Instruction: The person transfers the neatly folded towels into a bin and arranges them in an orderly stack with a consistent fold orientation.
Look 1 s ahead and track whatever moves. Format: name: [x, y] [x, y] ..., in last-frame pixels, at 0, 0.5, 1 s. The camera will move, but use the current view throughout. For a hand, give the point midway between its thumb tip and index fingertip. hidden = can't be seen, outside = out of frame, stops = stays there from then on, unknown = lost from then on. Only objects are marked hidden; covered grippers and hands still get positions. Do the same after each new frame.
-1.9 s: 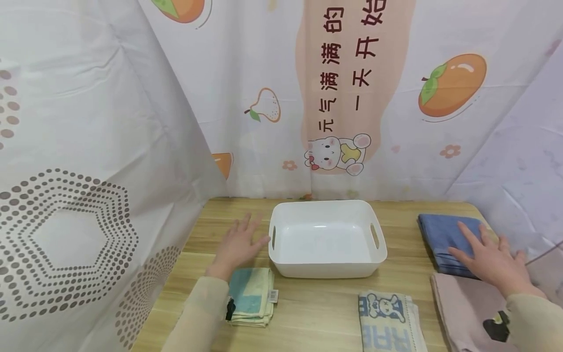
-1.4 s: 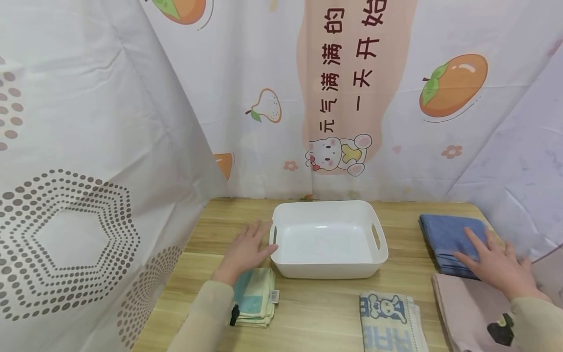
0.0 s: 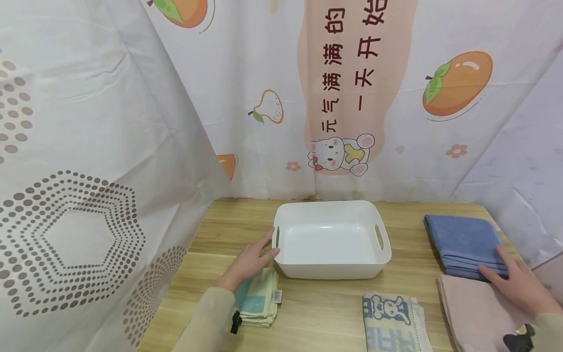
right hand: [498, 256] [493, 259] [485, 262]

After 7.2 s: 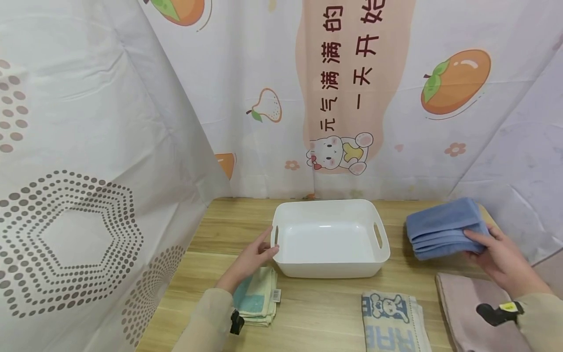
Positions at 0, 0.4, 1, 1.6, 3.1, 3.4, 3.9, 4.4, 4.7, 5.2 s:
folded blue towel: hidden hidden [438, 209] [431, 203] [392, 199] [385, 201] [377, 203] [371, 204] [369, 205] [366, 205]
left hand: [272, 238] [272, 239] [272, 239] [272, 238] [299, 217] [314, 216] [328, 213] stops

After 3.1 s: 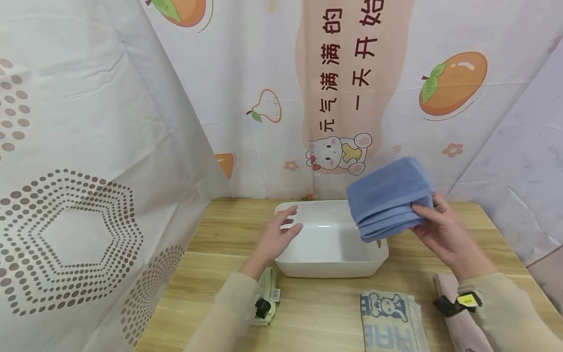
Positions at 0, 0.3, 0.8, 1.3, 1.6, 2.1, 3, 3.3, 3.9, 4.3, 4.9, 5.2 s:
folded blue towel: [391, 198] [384, 200] [376, 203] [370, 203] [368, 205] [365, 205] [351, 207] [347, 210] [342, 215] [338, 217] [335, 217] [333, 217]
left hand: [299, 216] [313, 216] [327, 213] [331, 210] [331, 211] [331, 212] [319, 207] [317, 208] [312, 210] stops
right hand: [415, 197] [409, 199] [401, 201] [394, 202] [390, 202] [386, 203] [375, 221] [375, 224] [383, 219] [373, 217] [365, 213] [358, 212]

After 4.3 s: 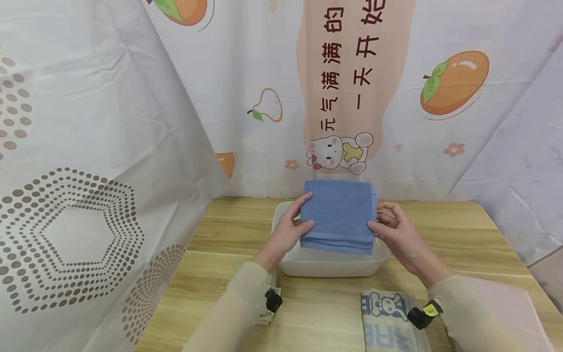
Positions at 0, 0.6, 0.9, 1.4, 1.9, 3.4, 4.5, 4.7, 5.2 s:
folded blue towel: [339, 216] [336, 217] [333, 217] [331, 217] [328, 219] [326, 251] stops
left hand: [311, 209] [311, 209] [313, 210] [314, 212] [313, 216] [309, 256] [307, 253] [306, 252] [304, 249]
right hand: [374, 216] [366, 212] [358, 211] [351, 210] [348, 214] [341, 247] [344, 250] stops

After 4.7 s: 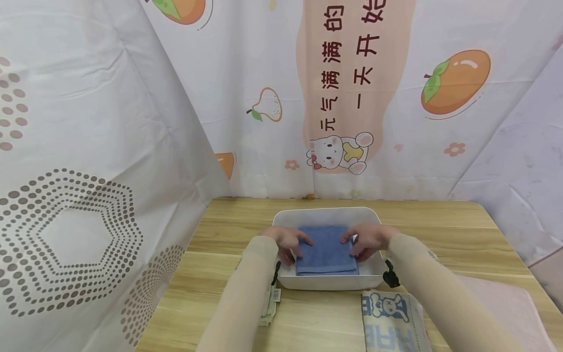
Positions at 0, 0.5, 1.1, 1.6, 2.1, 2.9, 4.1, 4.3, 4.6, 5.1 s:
left hand: [306, 253] [304, 250] [302, 247] [303, 248] [304, 243] [298, 237] [273, 232] [270, 234] stops
right hand: [346, 252] [347, 253] [349, 254] [349, 255] [349, 254] [350, 251] [359, 241] [363, 240] [370, 237] [392, 232]

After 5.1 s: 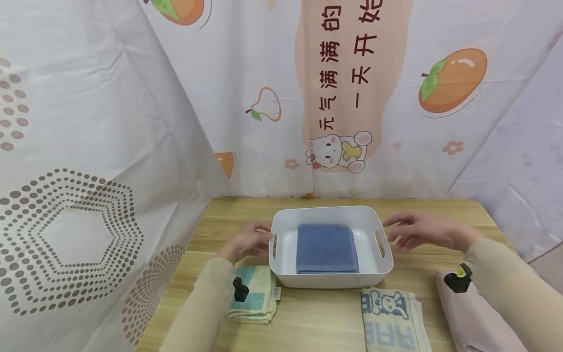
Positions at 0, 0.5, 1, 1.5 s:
right hand: [390, 230] [420, 236] [457, 247] [474, 257]

